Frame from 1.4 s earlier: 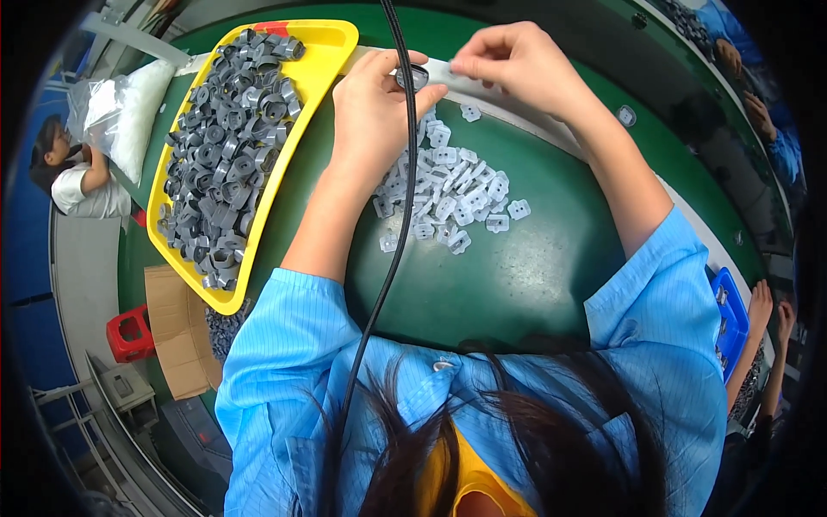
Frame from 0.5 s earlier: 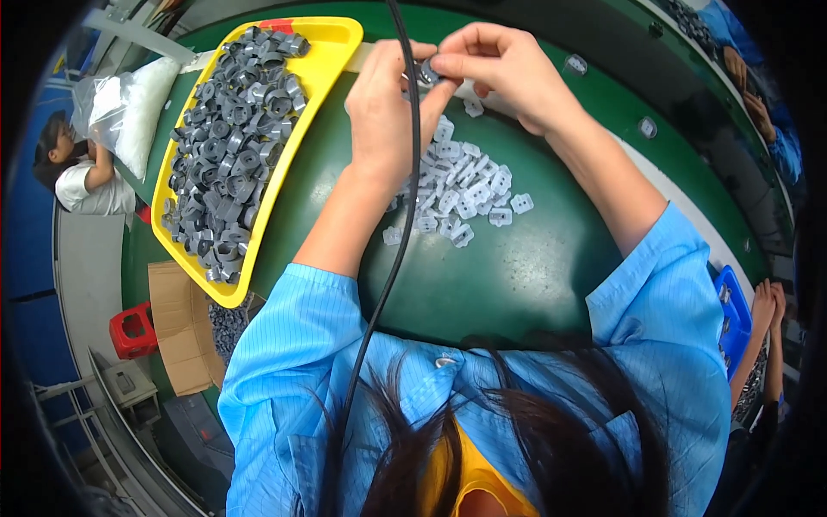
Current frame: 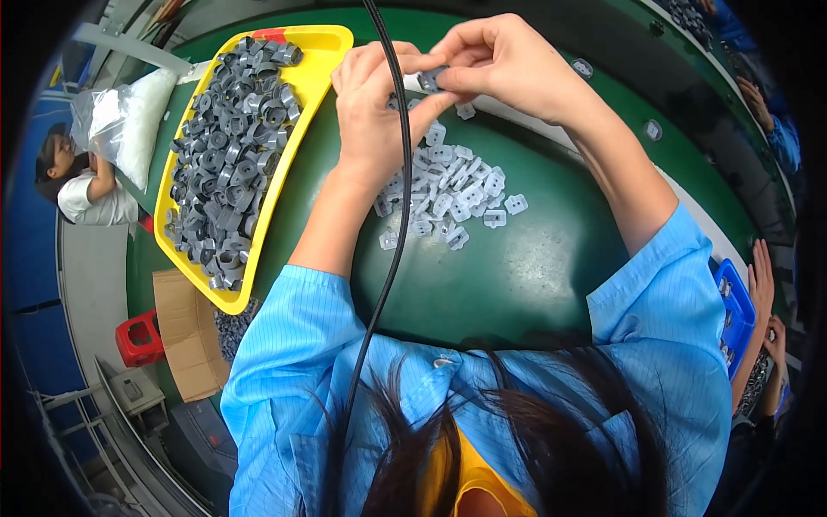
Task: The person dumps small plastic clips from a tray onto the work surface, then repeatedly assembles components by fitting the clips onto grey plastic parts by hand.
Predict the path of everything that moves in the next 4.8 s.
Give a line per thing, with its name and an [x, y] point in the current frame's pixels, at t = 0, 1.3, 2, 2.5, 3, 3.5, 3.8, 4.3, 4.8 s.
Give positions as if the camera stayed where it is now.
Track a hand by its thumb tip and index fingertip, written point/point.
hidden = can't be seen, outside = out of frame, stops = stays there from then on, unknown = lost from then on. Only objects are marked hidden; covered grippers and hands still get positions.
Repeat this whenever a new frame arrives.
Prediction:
grey plastic cap: [433, 79] hidden hidden hidden hidden [585, 83] stops
grey plastic cap: hidden [416, 77] [431, 73] [436, 81] [471, 52] [590, 77] stops
grey plastic cap: hidden hidden hidden hidden [381, 80] [389, 83] [403, 76] [412, 70] [429, 76]
small translucent clip: hidden [443, 102] [435, 71] [450, 82] [471, 49] hidden hidden hidden hidden
small translucent clip: hidden hidden hidden hidden hidden hidden [468, 81] [427, 57] [436, 74]
left hand: [456, 101]/[440, 62] [398, 89]/[393, 62] [437, 90]/[422, 60] [452, 99]/[447, 71] [422, 75]/[393, 36] [418, 92]/[388, 58] [433, 88]/[415, 51] [436, 82]/[399, 53] [451, 87]/[429, 57]
right hand: [443, 81]/[438, 74] [468, 91]/[475, 83] [433, 70]/[440, 73] [458, 77]/[448, 73] [468, 45]/[464, 43] [453, 76]/[452, 63] [470, 69]/[468, 62] [439, 64]/[447, 66] [436, 73]/[435, 66]

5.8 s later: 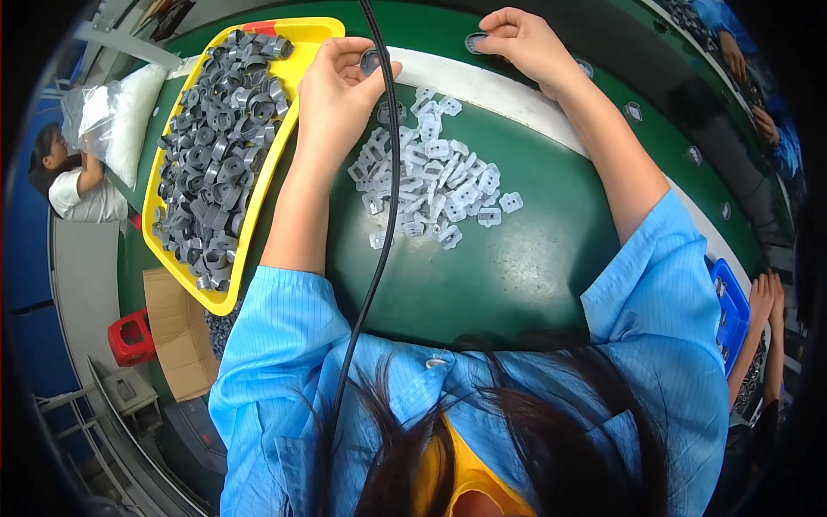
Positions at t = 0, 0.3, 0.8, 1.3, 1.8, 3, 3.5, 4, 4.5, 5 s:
grey plastic cap: [476, 43] [685, 143] stops
grey plastic cap: [372, 62] [385, 68] [399, 72] [414, 74] [430, 77] hidden hidden [639, 100] stops
grey plastic cap: [390, 114] [390, 114] hidden hidden hidden [399, 60] [418, 72] [426, 78] [422, 78] [433, 81]
small translucent clip: [448, 106] [442, 104] [432, 101] [422, 72] [436, 78] hidden hidden hidden hidden hidden
small translucent clip: hidden hidden hidden hidden hidden [456, 94] [416, 70] [426, 76] [421, 78] [433, 82]
left hand: [399, 64]/[370, 43] [404, 83]/[386, 56] [419, 87]/[389, 69] [437, 85]/[412, 59] [446, 95]/[437, 63] [418, 78]/[400, 49] [437, 84]/[408, 55] [441, 88]/[422, 57] [442, 90]/[423, 55] [447, 91]/[432, 56]
right hand: [471, 45]/[476, 34] [457, 96]/[469, 75] [445, 95]/[456, 91] [427, 70]/[437, 64] [452, 80]/[446, 69] [466, 90]/[447, 81] [426, 71]/[436, 68] [428, 72]/[429, 64] [434, 72]/[437, 62] [434, 66]/[439, 67]

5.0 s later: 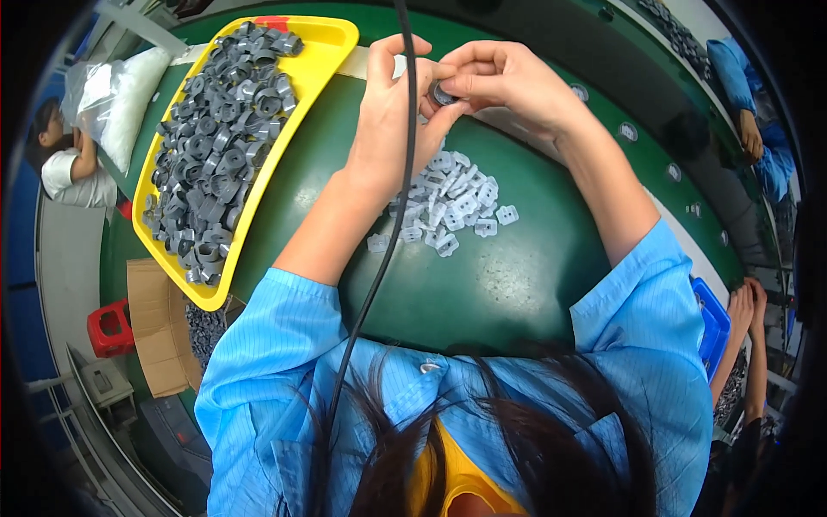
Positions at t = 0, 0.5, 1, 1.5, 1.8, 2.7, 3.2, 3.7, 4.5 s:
grey plastic cap: [443, 93] [451, 94] [515, 51] hidden hidden hidden hidden hidden hidden
handful of grey plastic caps: hidden hidden hidden [301, 45] [322, 45] [389, 90] [388, 81] [383, 89] [381, 101]
grey plastic cap: hidden hidden hidden hidden hidden hidden [405, 54] [392, 78] [420, 82]
small translucent clip: hidden hidden hidden hidden hidden [460, 144] [463, 143] [420, 66] [410, 80]
left hand: [456, 104]/[447, 69] [458, 110]/[457, 71] [347, 61]/[353, 26] [315, 53]/[295, 35] [349, 45]/[331, 48] [391, 59]/[408, 59] [392, 68]/[398, 47] [425, 91]/[408, 60] [424, 99]/[407, 63]
right hand: [446, 78]/[450, 81] [461, 95]/[445, 83] [508, 50]/[506, 36] [481, 48]/[476, 39] [456, 117]/[431, 108] [482, 81]/[479, 81] [464, 147]/[473, 136] [427, 71]/[440, 66] [416, 80]/[424, 76]

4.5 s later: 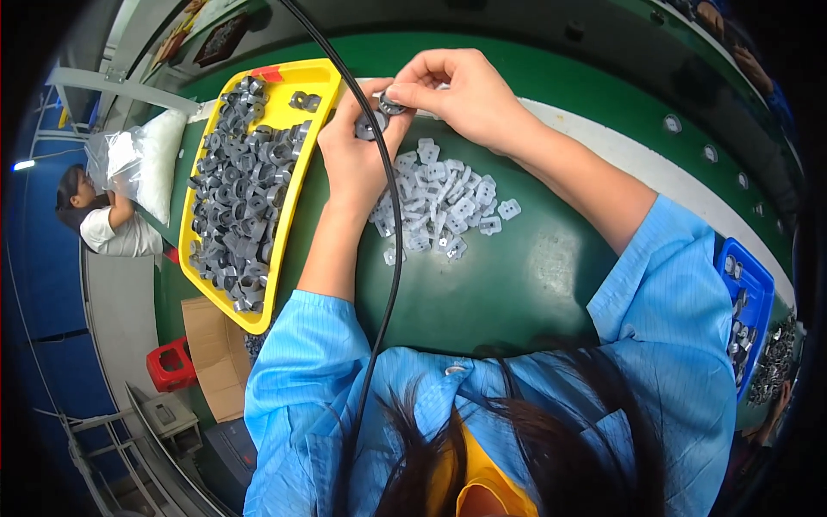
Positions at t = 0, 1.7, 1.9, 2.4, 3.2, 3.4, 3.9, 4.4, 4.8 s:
handful of grey plastic caps: [370, 125] [385, 133] [400, 137] [380, 117] [361, 106] [377, 111] [390, 106] [379, 114] [387, 119]
grey plastic cap: [392, 102] [408, 106] [431, 123] [438, 81] [502, 46] stops
grey plastic cap: hidden hidden hidden hidden [379, 90] [392, 98] [422, 92] [399, 90] [405, 91]
small translucent clip: [392, 100] [413, 105] [434, 123] hidden hidden hidden hidden hidden hidden
small translucent clip: hidden hidden hidden hidden [441, 100] [422, 89] [417, 82] [401, 84] [406, 90]
left hand: [408, 114]/[384, 85] [426, 114]/[407, 81] [443, 139]/[433, 100] [430, 109]/[391, 85] [390, 100]/[377, 83] [407, 110]/[389, 81] [415, 108]/[402, 87] [419, 102]/[389, 80] [422, 103]/[392, 85]
right hand: [391, 100]/[400, 94] [415, 92]/[417, 92] [437, 117]/[433, 113] [432, 75]/[421, 71] [438, 109]/[437, 95] [427, 92]/[419, 87] [422, 76]/[423, 76] [411, 83]/[420, 74] [412, 83]/[417, 70]

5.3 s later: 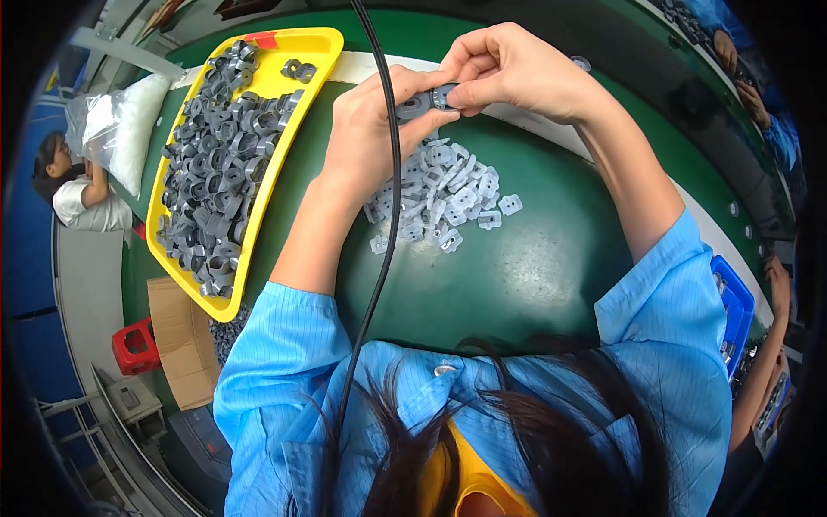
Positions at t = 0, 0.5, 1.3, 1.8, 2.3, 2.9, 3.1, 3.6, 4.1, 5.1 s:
handful of grey plastic caps: [411, 107] [407, 103] [399, 97] [400, 98] [411, 102] [399, 107] [387, 108] [362, 111] [350, 119] [392, 100]
grey plastic cap: [446, 97] [443, 92] [439, 80] [433, 79] [439, 80] [452, 70] [484, 49] [561, 57] stops
grey plastic cap: hidden hidden hidden hidden hidden [420, 83] [384, 73] [380, 77] [383, 68] [417, 76]
small translucent clip: [443, 97] [438, 90] [435, 79] [432, 78] [438, 81] [448, 73] hidden hidden hidden hidden
left hand: [450, 114]/[447, 74] [444, 106]/[442, 68] [440, 100]/[428, 59] [443, 96]/[430, 59] [446, 98]/[437, 57] [452, 98]/[422, 66] [411, 77]/[395, 60] [367, 56]/[386, 58] [375, 70]/[380, 50] [435, 93]/[411, 57]
right hand: [454, 94]/[448, 88] [449, 99]/[435, 82] [451, 71]/[434, 60] [444, 80]/[439, 76] [441, 75]/[433, 72] [452, 74]/[448, 63] [480, 53]/[486, 42] [435, 116]/[451, 103] [458, 88]/[453, 81] [429, 71]/[429, 67]

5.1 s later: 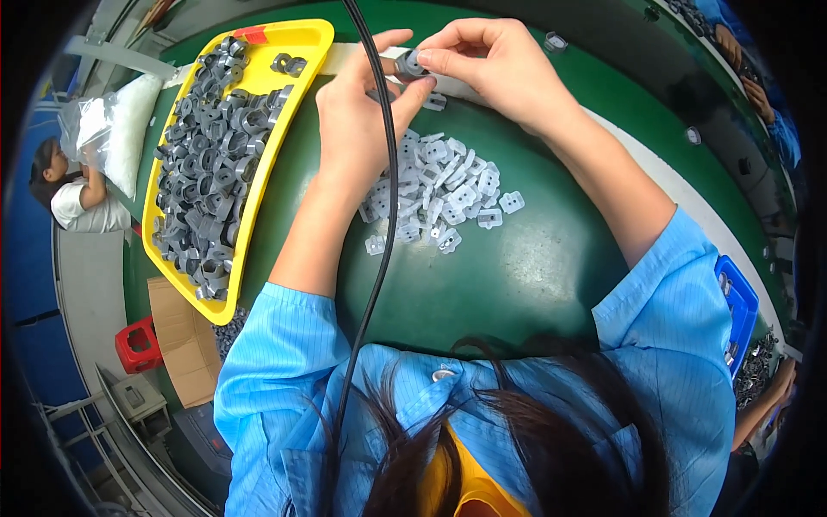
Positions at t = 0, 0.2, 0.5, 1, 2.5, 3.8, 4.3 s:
grey plastic cap: [410, 67] [409, 68] [403, 68] [427, 75] [431, 47] [557, 46] [557, 46]
grey plastic cap: hidden hidden hidden hidden [402, 64] [404, 72] [427, 85]
small translucent clip: [412, 61] [413, 60] [403, 65] [429, 78] hidden hidden hidden
small translucent clip: hidden hidden hidden hidden hidden [405, 69] [427, 87]
left hand: [431, 85]/[404, 47] [428, 85]/[404, 51] [425, 79]/[390, 53] [442, 89]/[420, 50] [419, 79]/[400, 67] [426, 76]/[398, 51] [451, 92]/[421, 61]
right hand: [423, 62]/[424, 58] [421, 57]/[423, 54] [414, 65]/[417, 58] [430, 60]/[425, 65] [443, 60]/[442, 58] [407, 62]/[411, 65] [432, 72]/[425, 74]

